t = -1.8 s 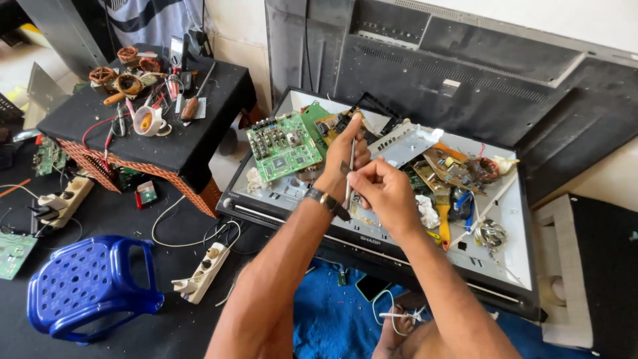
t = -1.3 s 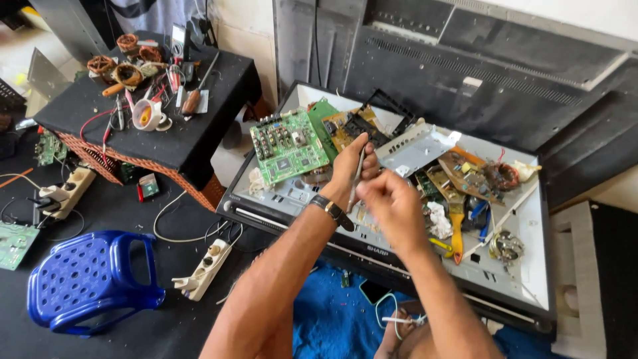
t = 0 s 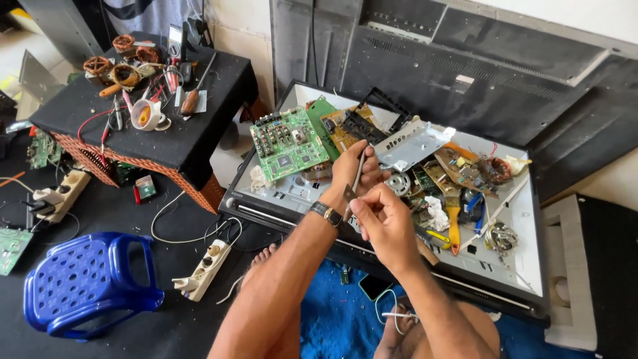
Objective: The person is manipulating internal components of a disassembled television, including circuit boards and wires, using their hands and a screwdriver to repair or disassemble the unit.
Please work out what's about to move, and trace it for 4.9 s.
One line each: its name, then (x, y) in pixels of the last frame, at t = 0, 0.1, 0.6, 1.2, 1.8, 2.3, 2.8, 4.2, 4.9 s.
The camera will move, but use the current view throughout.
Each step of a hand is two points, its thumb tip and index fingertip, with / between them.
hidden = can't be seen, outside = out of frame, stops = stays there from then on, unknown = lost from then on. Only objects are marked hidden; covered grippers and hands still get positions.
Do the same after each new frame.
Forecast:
small scraper blade: (349, 192) (349, 191) (350, 185) (361, 184) (373, 183) (359, 194) (345, 204) (350, 207) (362, 186)
right hand: (354, 203)/(357, 208) (365, 181)/(368, 189) (352, 194)/(355, 199) (371, 190)/(372, 196) (377, 190)/(378, 197) (359, 201)/(359, 206) (349, 214)/(354, 220) (353, 215)/(357, 221) (368, 193)/(371, 202)

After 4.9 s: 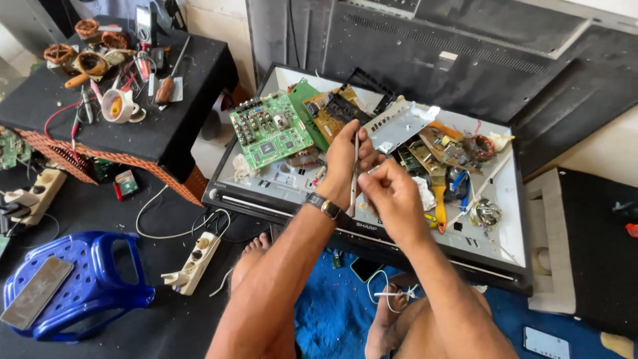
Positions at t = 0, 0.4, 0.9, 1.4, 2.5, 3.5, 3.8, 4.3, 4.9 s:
small scraper blade: (356, 172) (356, 170) (357, 168) (351, 184) (354, 185) (362, 177) stops
right hand: (362, 178)/(365, 187) (349, 207)/(357, 213) (366, 172)/(364, 180) (359, 190)/(361, 197) (361, 190)/(364, 195) (367, 179)/(368, 188) (363, 185)/(365, 195) (369, 179)/(371, 192) (364, 183)/(366, 197)

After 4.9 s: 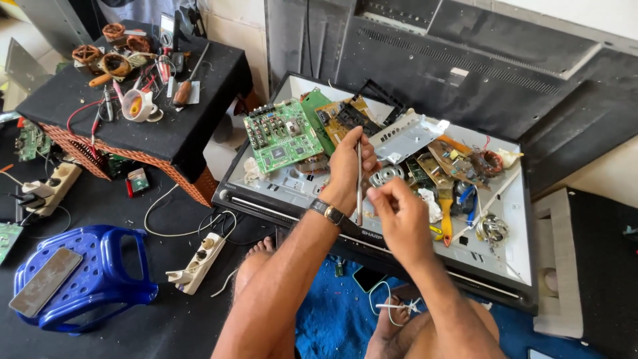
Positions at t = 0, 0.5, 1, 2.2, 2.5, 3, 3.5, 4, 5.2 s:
thin metal rod: (359, 182) (363, 185) (369, 192) (367, 192) (363, 188) (375, 188) (378, 202) (371, 202) (368, 204)
small scraper blade: (371, 184) (371, 185) (376, 175) (366, 189) (355, 198) (375, 203) (385, 179) (369, 195) hidden
left hand: (356, 128)/(362, 142) (362, 128)/(371, 141) (377, 132)/(380, 151) (380, 128)/(380, 151) (375, 123)/(374, 147) (371, 119)/(376, 146) (389, 135)/(386, 164) (386, 139)/(379, 166) (384, 142)/(377, 169)
right hand: (371, 188)/(372, 203) (378, 188)/(376, 194) (381, 179)/(380, 180) (372, 193)/(373, 193) (363, 202)/(365, 201) (384, 206)/(380, 209) (388, 182)/(387, 187) (373, 197)/(376, 204) (366, 202)/(370, 208)

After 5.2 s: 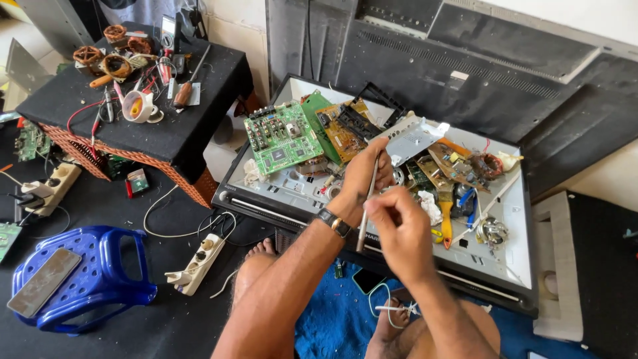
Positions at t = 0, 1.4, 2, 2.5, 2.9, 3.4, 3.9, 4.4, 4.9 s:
small scraper blade: hidden hidden hidden (376, 182) (356, 204) (373, 183) (353, 210) hidden hidden
right hand: (366, 201)/(370, 208) (371, 194)/(374, 204) (365, 203)/(369, 207) (381, 183)/(381, 194) (358, 208)/(363, 211) (377, 187)/(378, 193) (355, 215)/(359, 215) (362, 204)/(364, 208) (376, 191)/(379, 194)

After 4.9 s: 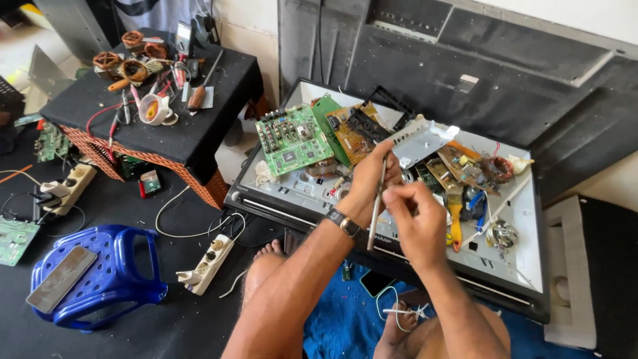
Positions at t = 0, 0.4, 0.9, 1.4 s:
right hand: (385, 191)/(387, 194) (374, 199)/(375, 203) (374, 202)/(376, 207) (360, 217)/(365, 221)

